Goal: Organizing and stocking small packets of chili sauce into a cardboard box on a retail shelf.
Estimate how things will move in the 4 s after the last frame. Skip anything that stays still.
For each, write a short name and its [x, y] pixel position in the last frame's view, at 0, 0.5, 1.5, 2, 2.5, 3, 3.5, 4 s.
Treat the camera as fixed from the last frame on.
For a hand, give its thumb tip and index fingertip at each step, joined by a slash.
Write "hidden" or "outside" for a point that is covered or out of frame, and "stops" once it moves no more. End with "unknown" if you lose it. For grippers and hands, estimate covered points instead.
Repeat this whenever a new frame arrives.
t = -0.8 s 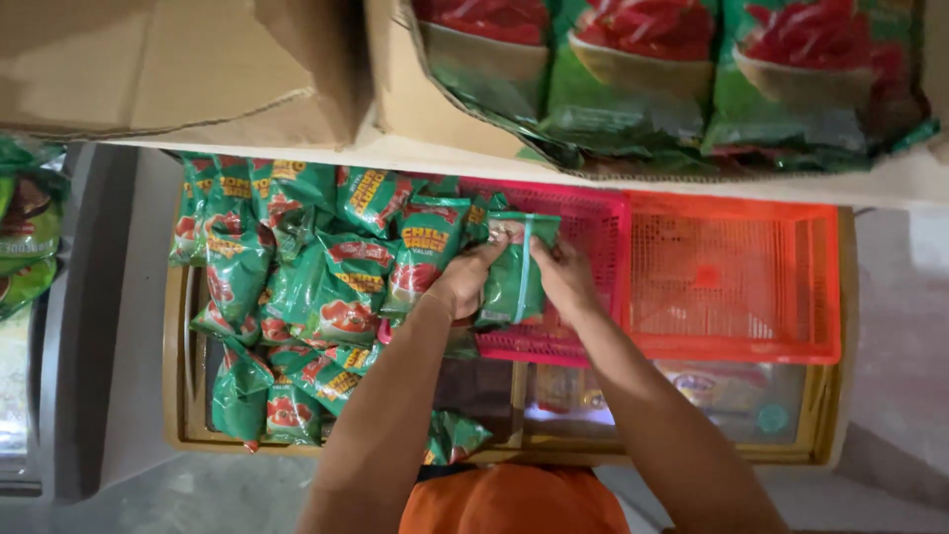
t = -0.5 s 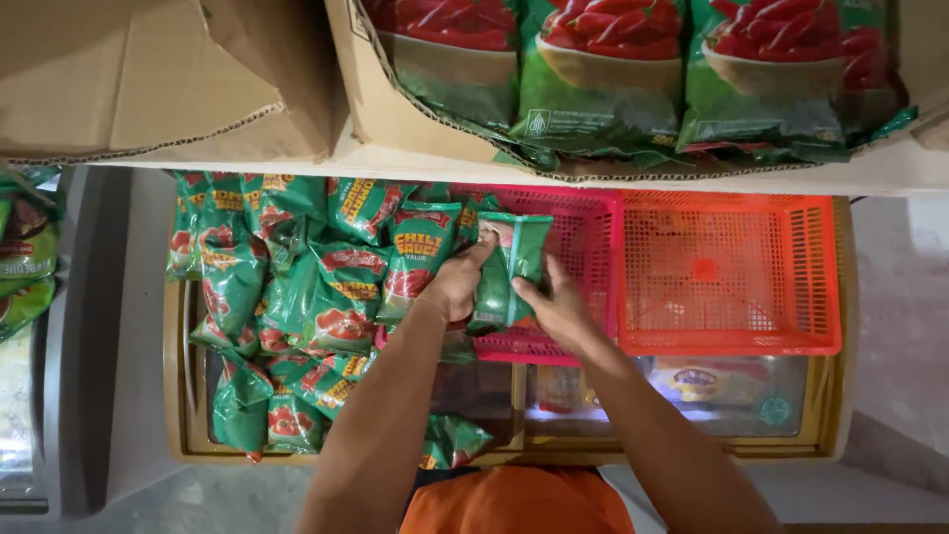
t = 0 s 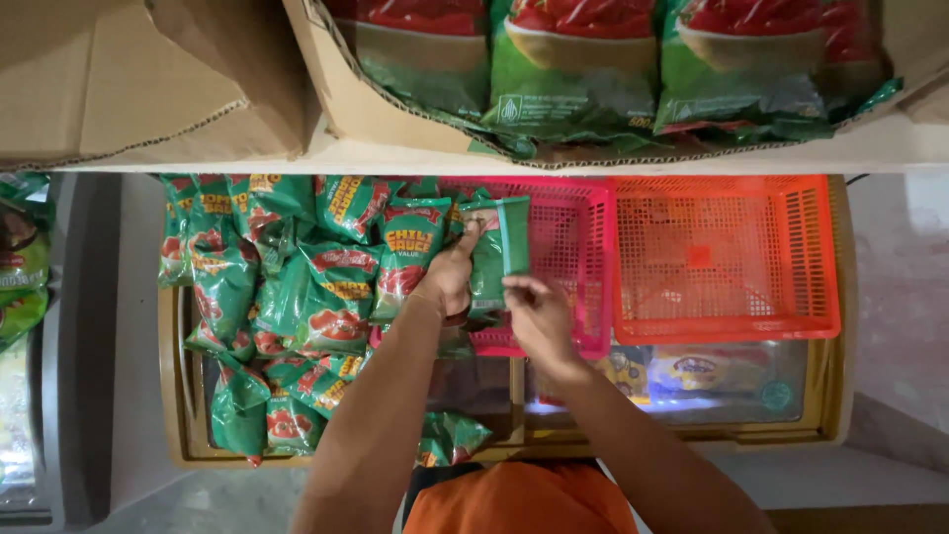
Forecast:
green chili sauce packet: [497, 257] [496, 248] [497, 258] [520, 255] [544, 268] [518, 299] [589, 305] outside
left hand: [473, 221]/[495, 227] [471, 218]/[496, 226] [484, 232]/[501, 236] [522, 249]/[526, 242] [543, 258]/[545, 236] [506, 259]/[504, 281] [558, 244]/[562, 234] outside
right hand: [508, 293]/[510, 274] [526, 287]/[522, 265] [520, 260]/[513, 253] [528, 249]/[527, 223] [577, 242]/[542, 242] [524, 297]/[511, 287] [585, 331]/[557, 284] [785, 142]/[816, 67]

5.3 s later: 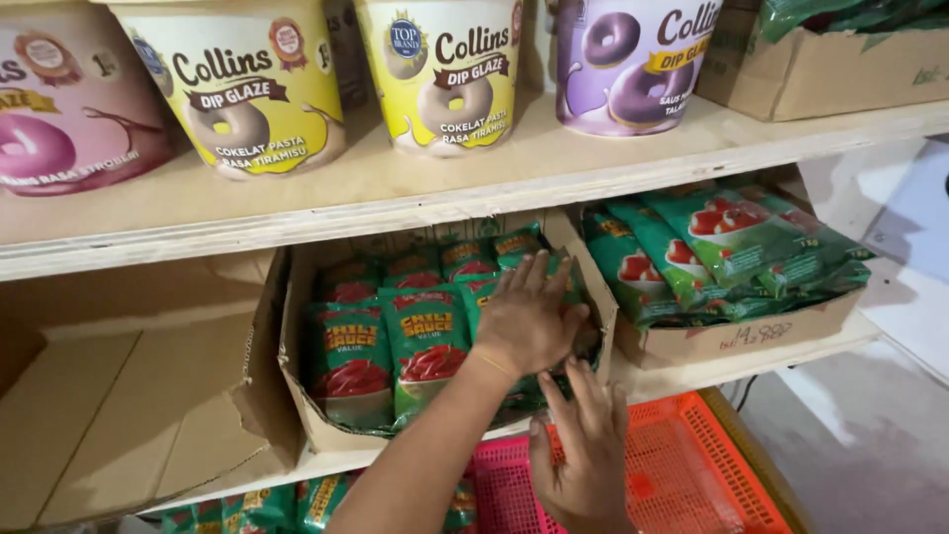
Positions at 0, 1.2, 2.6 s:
green chili sauce packet: hidden [453, 505] outside
left hand: [583, 312]/[563, 258] outside [457, 530]/[472, 527]
right hand: [537, 427]/[548, 378] outside/[476, 529] outside/[483, 485]

